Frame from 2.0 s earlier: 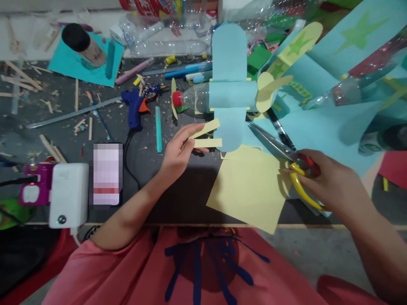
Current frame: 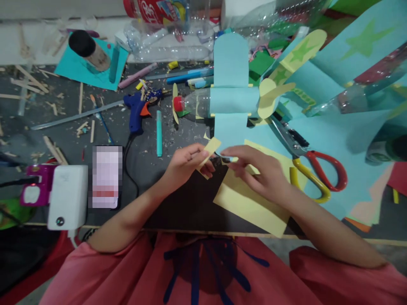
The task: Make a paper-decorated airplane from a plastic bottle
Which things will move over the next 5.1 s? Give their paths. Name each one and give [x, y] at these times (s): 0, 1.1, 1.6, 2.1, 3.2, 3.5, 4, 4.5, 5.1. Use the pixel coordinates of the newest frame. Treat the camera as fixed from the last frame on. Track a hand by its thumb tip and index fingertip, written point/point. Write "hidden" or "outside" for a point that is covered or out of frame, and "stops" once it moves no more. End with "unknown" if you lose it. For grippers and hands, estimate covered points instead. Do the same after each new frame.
scissors with red and yellow handles: [300, 157] [302, 158] [285, 168] [255, 186] [246, 184] [250, 184] [301, 171] [305, 157] [306, 172]
short yellow paper strip: [209, 151] [193, 141] [198, 140] [203, 145] [206, 151] [205, 154] [195, 142] [207, 149] [218, 164]
left hand: [215, 153]/[211, 161] [198, 138]/[201, 145] [206, 143]/[203, 151] [207, 151]/[204, 162] [213, 153]/[211, 170] [210, 153]/[210, 168] [203, 146]/[200, 145] [206, 151]/[207, 155] [216, 171]/[219, 162]
right hand: [233, 165]/[219, 161] [305, 174]/[309, 154] unknown

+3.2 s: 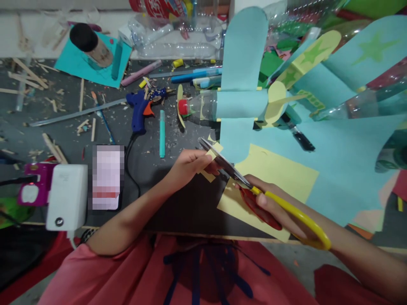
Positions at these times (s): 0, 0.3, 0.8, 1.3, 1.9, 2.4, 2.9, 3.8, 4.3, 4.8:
scissors with red and yellow handles: [253, 189] [257, 189] [307, 176] [311, 161] [314, 178] stops
short yellow paper strip: [212, 153] [210, 156] [200, 143] [212, 151] [223, 167] [291, 112] [269, 113] stops
blue hot glue gun: [139, 105] [139, 105] [139, 105] [139, 105] [139, 105] [139, 103] [128, 93] [185, 97] [193, 101] [193, 101]
left hand: [219, 156]/[216, 173] [216, 156]/[215, 170] [208, 148]/[204, 147] [211, 153]/[211, 156] [221, 173]/[224, 165] [136, 112]/[128, 118] [145, 108]/[122, 102] [206, 117]/[186, 117] [207, 111]/[195, 113] [206, 112]/[193, 110]
right hand: [253, 198]/[244, 200] [256, 203]/[245, 197] [303, 183]/[308, 169] [319, 166]/[329, 154] [230, 168]/[233, 176] [300, 112]/[303, 120] [275, 111]/[276, 117] [278, 111]/[283, 117] stops

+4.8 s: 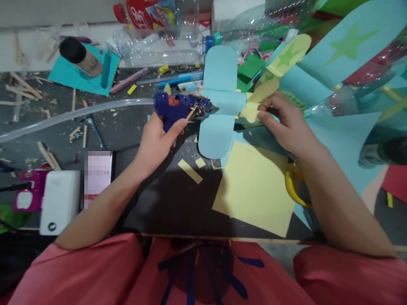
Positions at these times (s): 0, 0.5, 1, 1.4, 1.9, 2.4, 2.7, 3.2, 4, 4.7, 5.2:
short yellow paper strip: [250, 114] [250, 113] [250, 114] [250, 113] [249, 113] [250, 113] [249, 114] [249, 114] [249, 115] [275, 109] [211, 120]
blue hot glue gun: [174, 108] [179, 108] [176, 108] [170, 105] [163, 104] [167, 109] [92, 85] [123, 111] stops
plastic bottle airplane with plain blue wings and red cap: [219, 103] [219, 104] [219, 104] [219, 103] [218, 103] [218, 102] [217, 103] [217, 103] [214, 113] [213, 114] [211, 115]
left hand: [186, 117]/[177, 115] [192, 117]/[182, 118] [186, 120]/[176, 118] [180, 119]/[169, 118] [176, 118]/[160, 126] [178, 122]/[160, 122] [119, 88]/[109, 101] [117, 111]/[114, 115] [152, 134]/[154, 115] [201, 151]/[197, 123] [204, 154]/[198, 123]
right hand: [259, 113]/[263, 119] [258, 114]/[263, 120] [258, 113]/[263, 120] [258, 113]/[264, 120] [258, 114]/[263, 120] [257, 115]/[262, 120] [257, 113]/[262, 120] [257, 114]/[262, 119] [257, 118]/[261, 121] [274, 113]/[277, 117] [216, 118]/[222, 124]

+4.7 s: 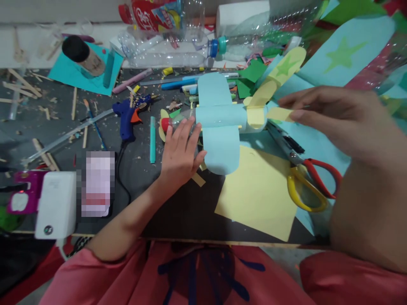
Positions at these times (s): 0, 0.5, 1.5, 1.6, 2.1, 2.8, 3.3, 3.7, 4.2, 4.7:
short yellow paper strip: [280, 114] [216, 122] [214, 123] [214, 124] [217, 122] stops
left hand: [205, 153]/[201, 125] [207, 156]/[202, 125] [220, 155]/[213, 126] [221, 156]/[213, 126] [219, 155]/[213, 126] [217, 154]/[209, 124] [215, 153]/[212, 125] stops
right hand: [279, 117]/[283, 121] [221, 120]/[227, 126] [223, 121]/[221, 123] [224, 121]/[221, 123] [233, 120]/[223, 121] [235, 139]/[214, 127] [235, 137]/[217, 125] [238, 136]/[221, 122] [231, 138]/[216, 122] [227, 139]/[213, 122]

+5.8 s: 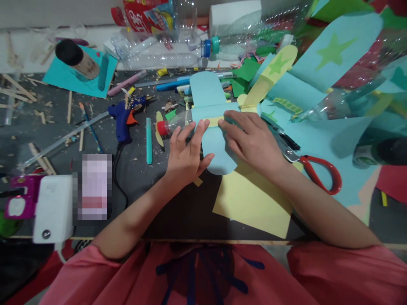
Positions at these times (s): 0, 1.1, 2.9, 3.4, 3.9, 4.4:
short yellow paper strip: [214, 122] [212, 123] [210, 126] [210, 126] [206, 131] [217, 132]
plastic bottle airplane with plain blue wings and red cap: [211, 117] [210, 117] [213, 116] [213, 119] [209, 127] [216, 128]
teal marker pen: [149, 141] [149, 141] [179, 142] [278, 129] [370, 92] [259, 117]
left hand: [216, 162]/[209, 121] [213, 159]/[208, 123] [208, 152]/[212, 134] [186, 133]/[189, 111] [181, 144]/[182, 121] [196, 146]/[191, 120]
right hand: [228, 133]/[212, 127] [226, 135]/[214, 124] [204, 154]/[189, 138] [273, 145]/[271, 135] [339, 95]/[328, 113] [228, 112]/[231, 119]

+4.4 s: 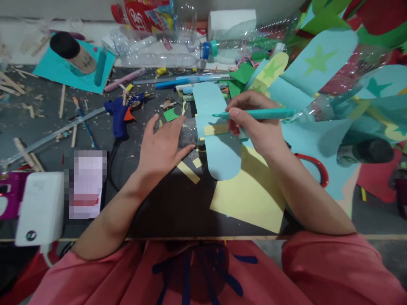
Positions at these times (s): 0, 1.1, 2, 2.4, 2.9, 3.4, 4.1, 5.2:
short yellow paper strip: [216, 130] [208, 121] [208, 122] [208, 122] [208, 121] [207, 132] [203, 128] [203, 130]
plastic bottle airplane with plain blue wings and red cap: [214, 126] [208, 117] [208, 117] [208, 117] [207, 116] [206, 123] [203, 119] [203, 121]
teal marker pen: [256, 114] [282, 110] [284, 135] [258, 159] [239, 150] [227, 156] [251, 148] [226, 149]
left hand: [194, 143]/[189, 118] [189, 136]/[182, 113] [188, 138]/[184, 110] [194, 151]/[189, 144] [208, 148]/[212, 148] [205, 140]/[210, 141] [206, 156]/[214, 145] [205, 163]/[210, 151]
right hand: [227, 108]/[229, 116] [256, 115]/[270, 97] [267, 132]/[273, 128] [237, 157]/[231, 149] [225, 150]/[216, 137] [218, 155]/[207, 146] [225, 150]/[219, 144] [208, 150]/[208, 151]

